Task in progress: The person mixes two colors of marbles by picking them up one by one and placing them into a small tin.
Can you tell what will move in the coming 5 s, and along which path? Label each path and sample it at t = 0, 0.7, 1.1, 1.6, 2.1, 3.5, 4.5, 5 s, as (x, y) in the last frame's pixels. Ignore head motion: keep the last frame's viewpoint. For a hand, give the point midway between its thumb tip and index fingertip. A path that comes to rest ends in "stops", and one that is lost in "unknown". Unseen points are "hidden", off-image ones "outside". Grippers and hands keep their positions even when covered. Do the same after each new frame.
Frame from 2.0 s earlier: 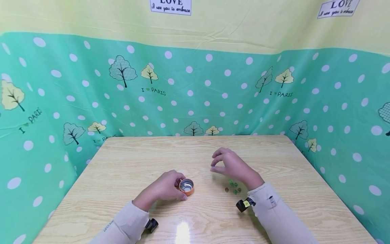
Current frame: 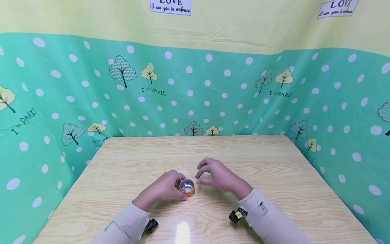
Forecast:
dark glass marble: (198, 178) (193, 184) (192, 185) (192, 185) (192, 186) hidden hidden hidden
right hand: (194, 182) (190, 188) (189, 189) (189, 190) (188, 190) (196, 183) (208, 176) (216, 175)

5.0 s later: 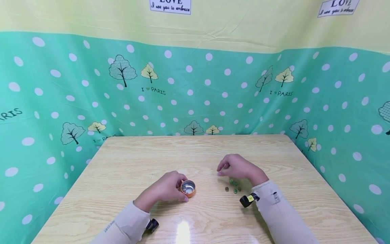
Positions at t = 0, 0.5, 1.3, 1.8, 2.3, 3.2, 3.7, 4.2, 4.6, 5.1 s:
green glass marble: (235, 177) (235, 177) (235, 177) (235, 177) (234, 177) (233, 175) (229, 173) (228, 171) (225, 170) (220, 167)
right hand: (216, 174) (222, 175) (229, 176) (232, 179) (232, 179) (229, 176) (227, 175) (225, 172) (222, 171) (216, 168)

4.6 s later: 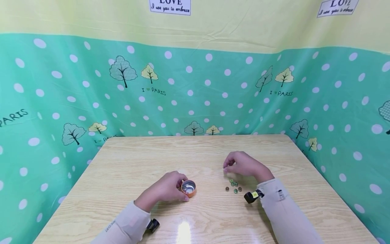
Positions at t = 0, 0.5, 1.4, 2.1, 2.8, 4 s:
green glass marble: (225, 169) (220, 167) (213, 167) (205, 170) (202, 173) (196, 181)
right hand: (223, 171) (217, 168) (209, 170) (202, 173) (199, 176) (193, 184)

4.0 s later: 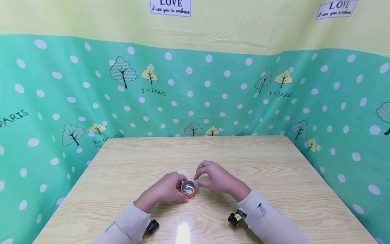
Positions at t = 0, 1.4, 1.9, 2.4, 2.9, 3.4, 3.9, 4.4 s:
right hand: (193, 185) (190, 189) (191, 188) (195, 185) (200, 180) (206, 177) (214, 177) (225, 173)

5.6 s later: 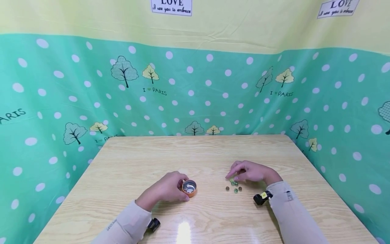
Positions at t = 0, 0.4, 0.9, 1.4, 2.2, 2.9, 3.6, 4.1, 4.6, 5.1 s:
yellow-green glass marble: (232, 180) (232, 180) (231, 180) (231, 179) (230, 178) (229, 169) (222, 162) (216, 163) (211, 165) (206, 168)
right hand: (229, 180) (229, 181) (229, 181) (229, 179) (228, 178) (226, 169) (220, 164) (213, 165) (208, 168) (202, 170)

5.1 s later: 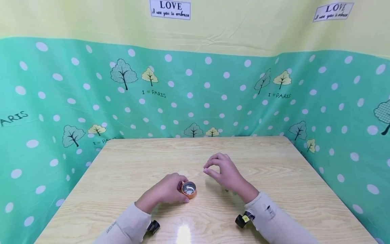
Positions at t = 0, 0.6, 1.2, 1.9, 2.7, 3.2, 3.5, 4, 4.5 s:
yellow-green glass marble: (205, 169) (198, 178) (195, 184) (194, 185) (194, 186) (191, 193) stops
right hand: (202, 172) (195, 181) (192, 187) unknown

